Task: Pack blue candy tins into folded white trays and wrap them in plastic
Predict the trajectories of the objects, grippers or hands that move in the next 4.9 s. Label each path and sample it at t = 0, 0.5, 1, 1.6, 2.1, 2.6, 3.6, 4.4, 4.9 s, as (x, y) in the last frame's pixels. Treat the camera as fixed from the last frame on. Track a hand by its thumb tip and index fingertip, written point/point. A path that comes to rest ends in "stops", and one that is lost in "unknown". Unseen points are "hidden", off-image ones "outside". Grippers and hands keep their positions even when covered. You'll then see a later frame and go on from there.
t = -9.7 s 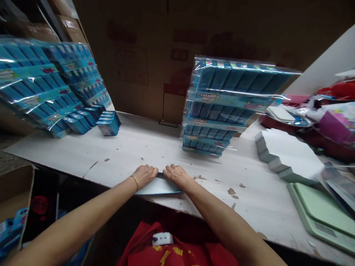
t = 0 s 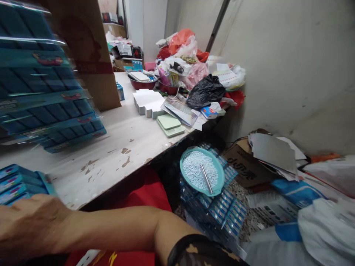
folded white and blue cardboard tray: hidden hidden (4, 257) outside hidden hidden hidden hidden hidden
group of four blue candy tins: hidden hidden (8, 207) (22, 226) stops

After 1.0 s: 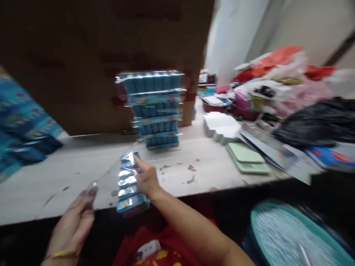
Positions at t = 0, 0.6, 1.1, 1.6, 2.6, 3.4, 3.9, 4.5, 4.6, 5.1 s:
folded white and blue cardboard tray: (135, 208) (116, 184) hidden hidden hidden hidden hidden hidden hidden hidden
group of four blue candy tins: (129, 174) (128, 188) stops
pair of blue candy tins: (132, 199) (108, 204) stops
clear plastic sleeve: hidden (77, 117) (127, 147) (117, 165) (109, 159) (117, 173) (117, 177) (122, 181) (123, 180) (122, 183)
right hand: (132, 170)/(131, 157) (109, 124)/(115, 110) (139, 157)/(138, 159) unknown

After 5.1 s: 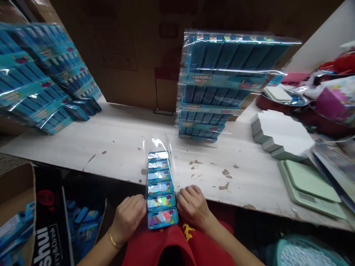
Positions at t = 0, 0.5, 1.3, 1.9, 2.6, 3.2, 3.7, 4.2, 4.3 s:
folded white and blue cardboard tray: hidden hidden (158, 183) (158, 178) (144, 159) (144, 161) (141, 163) (181, 180) (215, 187)
group of four blue candy tins: (160, 171) (160, 171) (161, 149) (160, 147) (151, 145) (150, 146) (146, 148) (183, 158) (215, 164)
pair of blue candy tins: (162, 210) (162, 210) (157, 176) (158, 172) (127, 157) (126, 158) (123, 160) (161, 166) (193, 169)
clear plastic sleeve: (159, 170) (160, 178) (158, 165) (159, 162) (140, 151) (140, 151) (137, 154) (179, 165) (215, 171)
left hand: (145, 206)/(147, 205) (141, 219)/(142, 223) (142, 189)/(142, 190) (146, 188)/(147, 194) (106, 156)/(111, 161) (110, 162)/(118, 160) (105, 160)/(112, 160) (152, 156)/(150, 155) (189, 157)/(184, 160)
right hand: (179, 200)/(181, 203) (183, 213)/(186, 218) (167, 202)/(165, 204) (160, 202)/(153, 197) (160, 132)/(162, 134) (167, 139)/(165, 144) unknown

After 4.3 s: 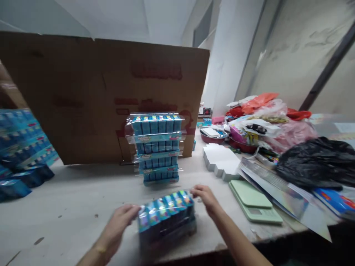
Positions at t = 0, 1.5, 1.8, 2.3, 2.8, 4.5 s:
group of three blue candy tins: (27, 182) (27, 182) (27, 182) (21, 190) (77, 188) (80, 198)
left hand: (140, 209)/(139, 213) outside outside (6, 249)/outside (2, 237)/outside (59, 152)/(50, 150)
right hand: (190, 191)/(191, 194) (44, 202)/(48, 195) (6, 183)/(29, 170) (3, 195)/(20, 175) (59, 191)/(67, 172) (120, 169)/(124, 168)

